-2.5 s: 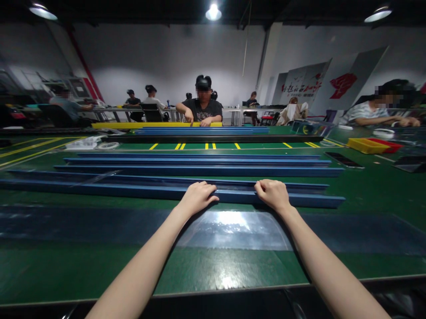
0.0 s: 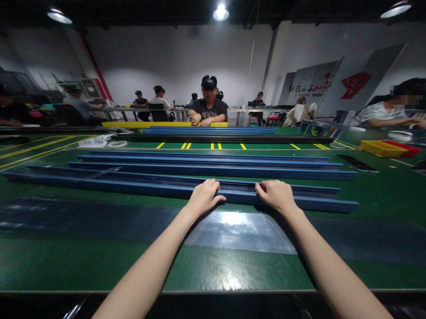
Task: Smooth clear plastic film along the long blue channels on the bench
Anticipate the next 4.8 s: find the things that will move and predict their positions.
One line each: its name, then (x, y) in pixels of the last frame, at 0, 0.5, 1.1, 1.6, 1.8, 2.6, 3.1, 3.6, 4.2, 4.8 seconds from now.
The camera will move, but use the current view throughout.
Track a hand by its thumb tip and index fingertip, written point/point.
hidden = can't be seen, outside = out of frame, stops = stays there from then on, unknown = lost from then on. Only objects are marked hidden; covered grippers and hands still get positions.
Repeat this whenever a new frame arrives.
long blue channel lined with clear film: (180, 189) (182, 189) (192, 190) (195, 190) (194, 190) (203, 190) (213, 192) stops
right hand: (257, 184)/(264, 193) (246, 184)/(251, 191) (263, 183)/(268, 193) (268, 185)/(272, 195) (259, 184)/(265, 194) (251, 182)/(255, 190) (265, 182)/(268, 192) stops

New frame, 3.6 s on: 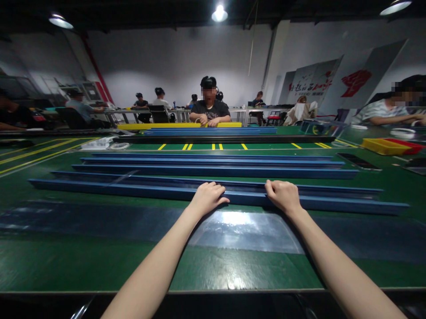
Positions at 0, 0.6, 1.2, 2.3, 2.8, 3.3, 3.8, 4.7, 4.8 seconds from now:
long blue channel lined with clear film: (215, 192) (216, 193) (216, 193) (215, 192) (215, 192) (222, 192) (235, 193) stops
right hand: (267, 182)/(271, 193) (267, 182)/(270, 193) (267, 181)/(270, 193) (262, 184)/(269, 193) (251, 184)/(256, 192) (259, 183)/(262, 192) (276, 183)/(279, 193) (253, 183)/(257, 192) (254, 183)/(258, 192)

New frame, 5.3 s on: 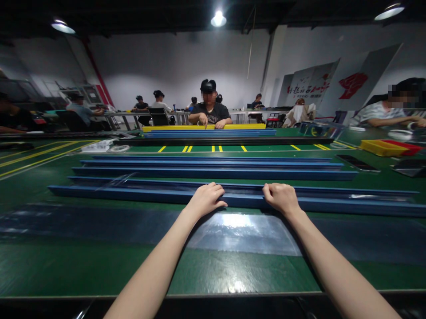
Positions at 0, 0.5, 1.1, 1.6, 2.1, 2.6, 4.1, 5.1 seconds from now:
long blue channel lined with clear film: (244, 196) (244, 196) (245, 197) (245, 196) (244, 196) (246, 197) (262, 197) (260, 197)
right hand: (266, 186)/(269, 195) (265, 186)/(268, 195) (265, 186)/(268, 196) (265, 186)/(268, 196) (263, 186)/(267, 196) (255, 187)/(261, 196) (265, 186)/(268, 195) (263, 187)/(267, 197)

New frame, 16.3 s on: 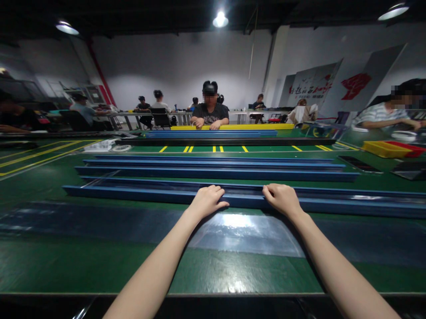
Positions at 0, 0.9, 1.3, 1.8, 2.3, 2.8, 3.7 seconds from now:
long blue channel lined with clear film: (262, 198) (262, 198) (262, 198) (260, 196) (259, 197) (260, 197) (273, 197)
right hand: (264, 187)/(268, 198) (263, 187)/(268, 197) (262, 188)/(268, 197) (254, 188)/(259, 195) (237, 188)/(241, 194) (238, 186)/(244, 193) (255, 185)/(257, 194)

